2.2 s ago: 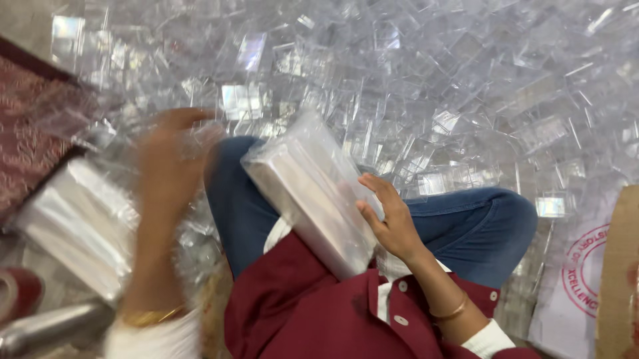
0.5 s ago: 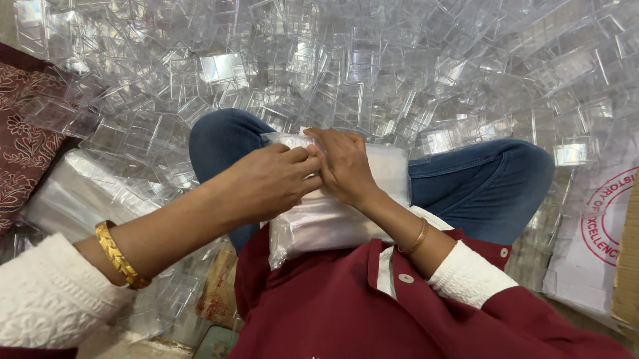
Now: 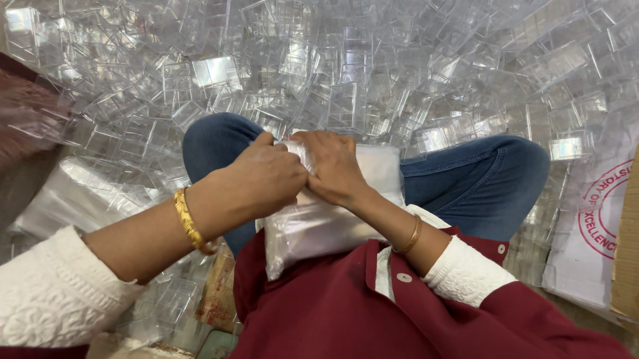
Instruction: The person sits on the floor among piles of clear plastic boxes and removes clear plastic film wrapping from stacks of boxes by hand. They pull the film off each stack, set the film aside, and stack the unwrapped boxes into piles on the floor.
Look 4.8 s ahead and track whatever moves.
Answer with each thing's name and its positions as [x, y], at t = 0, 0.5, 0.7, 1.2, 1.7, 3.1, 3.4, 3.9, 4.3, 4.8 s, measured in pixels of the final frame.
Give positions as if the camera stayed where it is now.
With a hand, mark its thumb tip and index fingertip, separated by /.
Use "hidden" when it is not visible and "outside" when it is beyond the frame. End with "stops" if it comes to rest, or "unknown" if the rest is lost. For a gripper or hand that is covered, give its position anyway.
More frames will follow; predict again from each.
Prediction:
wrapped pack of clear plastic bags: [332, 204] [339, 205] [337, 211] [329, 216] [319, 205] [309, 208] [321, 205] [315, 200] stops
left hand: [287, 200]/[280, 192] [300, 207]/[297, 194] [301, 214]/[294, 207] [337, 193]/[301, 152] [225, 199]/[209, 182] [253, 209]/[270, 180] [245, 218]/[266, 176] [215, 218]/[224, 204] [267, 184]/[269, 151] [276, 209]/[277, 188]
right hand: [298, 168]/[295, 139] [299, 188]/[288, 138] [298, 193]/[288, 141] [304, 159]/[297, 118] [264, 237]/[267, 186] [325, 182]/[322, 147] [286, 210]/[278, 164] [301, 193]/[296, 168] [275, 183]/[272, 161] [277, 190]/[273, 165]

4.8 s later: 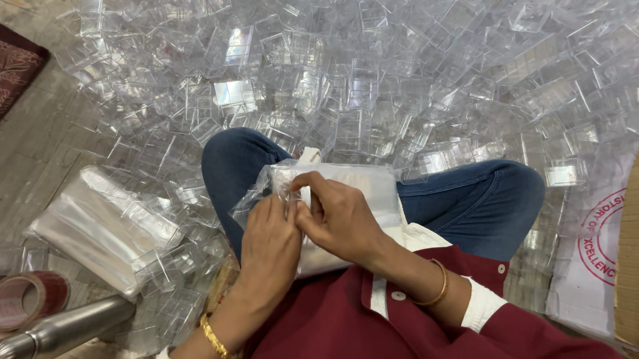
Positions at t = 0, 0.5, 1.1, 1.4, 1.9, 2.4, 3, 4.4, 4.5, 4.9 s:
wrapped pack of clear plastic bags: [327, 214] [327, 215] [329, 215] [330, 215] [329, 217] [318, 221] [309, 214] [290, 222] [296, 227] [316, 213]
clear plastic bag: hidden hidden hidden hidden hidden hidden hidden [494, 57] [562, 82] [514, 146]
bunch of clear plastic bags: hidden hidden hidden hidden hidden hidden hidden [414, 237] [491, 255] [492, 267]
left hand: [294, 225]/[295, 207] [296, 215]/[294, 190] [299, 212]/[293, 196] [305, 215]/[291, 194] [301, 222]/[302, 226] [251, 217]/[245, 209] [214, 208]/[221, 225] [146, 101]/[156, 87] [203, 167]/[183, 179] [282, 188]/[276, 226]
right hand: [299, 206]/[296, 186] [305, 203]/[301, 181] [307, 204]/[303, 183] [308, 204]/[304, 182] [293, 214]/[292, 175] [306, 208]/[299, 164] [304, 200]/[304, 154] [530, 99]/[524, 85] [599, 132]/[593, 121] [512, 198]/[504, 193]

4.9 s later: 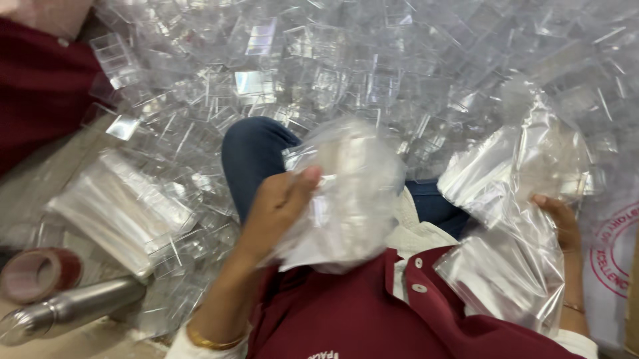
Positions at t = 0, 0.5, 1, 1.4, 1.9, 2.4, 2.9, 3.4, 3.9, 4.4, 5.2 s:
wrapped pack of clear plastic bags: [339, 197] [130, 192] [69, 240] [107, 241] [126, 219] [103, 239] [98, 233] stops
clear plastic bag: [534, 150] [538, 153] [536, 149] [536, 146] [529, 149] [523, 151] [364, 191] [413, 168] [400, 143] [409, 143] [418, 143]
bunch of clear plastic bags: [504, 269] [497, 265] [502, 266] [505, 261] [496, 262] [497, 263] [436, 264] [444, 239] [448, 230] [434, 230] [425, 237]
steel water bottle: [78, 305] [78, 305] [78, 305] [78, 305] [78, 305] [78, 305] [78, 305] [78, 305] [205, 309] [202, 311] [77, 349]
left hand: [310, 170]/[300, 207] outside/[150, 40] [69, 233]/[82, 245] [108, 237]/[107, 251] [115, 223]/[118, 234] [64, 201]/[57, 201] [233, 72]/[194, 13] [402, 167]/[424, 152] [167, 297]/[143, 305] [171, 293]/[135, 305] [127, 287]/[101, 296]
right hand: [530, 201]/[522, 196] [533, 189]/[521, 187] [538, 188]/[529, 183] [538, 188]/[529, 184] [530, 194]/[522, 179] [521, 196]/[519, 169] [385, 216]/[385, 187] [461, 161]/[451, 155] [510, 139]/[498, 146] [491, 150]/[484, 155] [489, 157]/[482, 158]

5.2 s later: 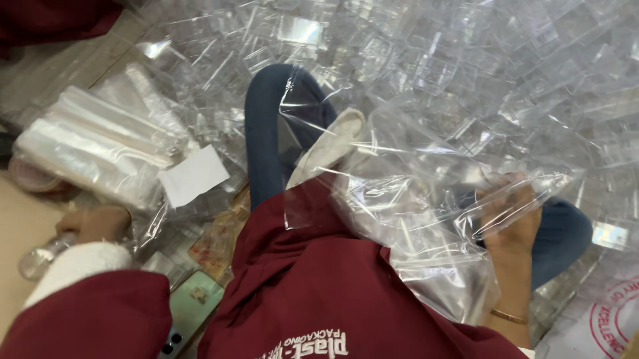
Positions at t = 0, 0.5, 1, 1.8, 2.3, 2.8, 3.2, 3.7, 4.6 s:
wrapped pack of clear plastic bags: [98, 150] [98, 150] [98, 150] [98, 150] [105, 146] [98, 145] [128, 162] stops
clear plastic bag: [449, 145] [440, 159] [432, 161] [258, 130] [430, 89] [504, 84] [563, 80] [587, 166] [565, 186]
bunch of clear plastic bags: [424, 244] [418, 253] [418, 257] [382, 230] [382, 230] [382, 230] [382, 230] [438, 201] [336, 127]
steel water bottle: [58, 252] [93, 236] [60, 238] [60, 238] [60, 238] [60, 238] hidden hidden hidden
left hand: [120, 207]/[94, 208] [107, 201]/[94, 208] outside [267, 115]/[261, 57] [205, 206]/[195, 147] [200, 144]/[186, 107] [404, 78]/[409, 45] [395, 136]/[394, 112] [264, 72]/[263, 65]
right hand: [522, 181]/[514, 180] [519, 181]/[512, 180] [536, 191]/[523, 188] [283, 128]/[283, 137] [459, 72]/[450, 64] unknown

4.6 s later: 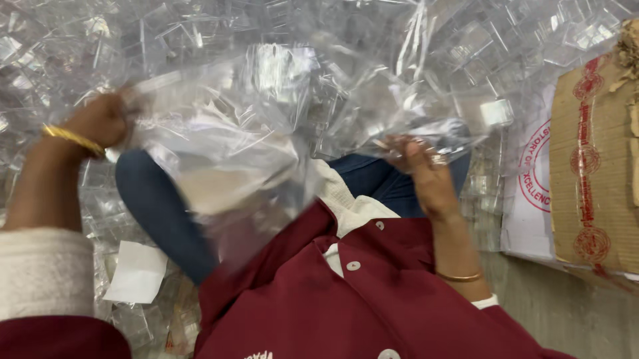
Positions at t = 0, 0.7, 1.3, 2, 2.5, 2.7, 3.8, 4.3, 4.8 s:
clear plastic bag: [414, 95] [327, 124] [379, 101] [398, 88] [323, 99] [343, 84] [367, 117] [301, 95] [334, 133]
bunch of clear plastic bags: [225, 150] [178, 134] [179, 129] [234, 142] [223, 138] stops
left hand: [133, 138]/[128, 133] [163, 251]/[154, 244] [251, 146]/[270, 118] [177, 236]/[183, 232] [304, 148]/[286, 95] [294, 156]/[308, 118] [344, 127]/[341, 85] [241, 84]/[205, 16] [245, 133]/[248, 92]
right hand: [414, 146]/[399, 139] [332, 192]/[319, 184] [351, 165]/[346, 140] [369, 142]/[357, 134] [290, 217]/[278, 186] [369, 148]/[357, 142] [377, 116]/[365, 103] [362, 157]/[323, 126] [430, 133]/[412, 128]

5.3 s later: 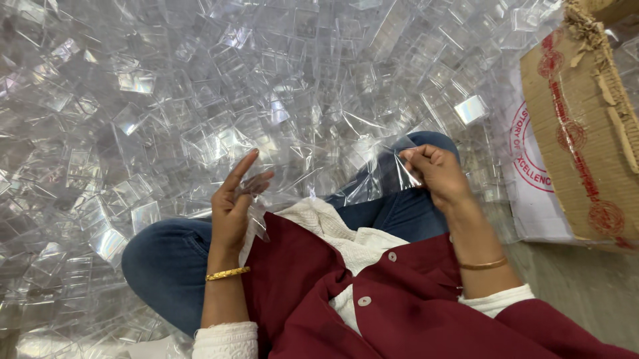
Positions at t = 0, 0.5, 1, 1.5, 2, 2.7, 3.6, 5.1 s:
clear plastic bag: [324, 165] [321, 162] [261, 180] [269, 190] [276, 161] [390, 154] [397, 225] [310, 265]
left hand: [248, 197]/[250, 154] [218, 180]/[206, 145] [359, 163]/[349, 143] [333, 188]/[343, 179] [303, 164]/[323, 155] [432, 228]/[464, 198] [323, 114]/[321, 124] [261, 139]/[231, 107]
right hand: [408, 152]/[404, 157] [430, 141]/[425, 149] [367, 175]/[362, 181] [358, 175]/[357, 188] [362, 165]/[376, 152] [336, 137]/[333, 123] [288, 189]/[287, 188] [383, 228]/[368, 220]

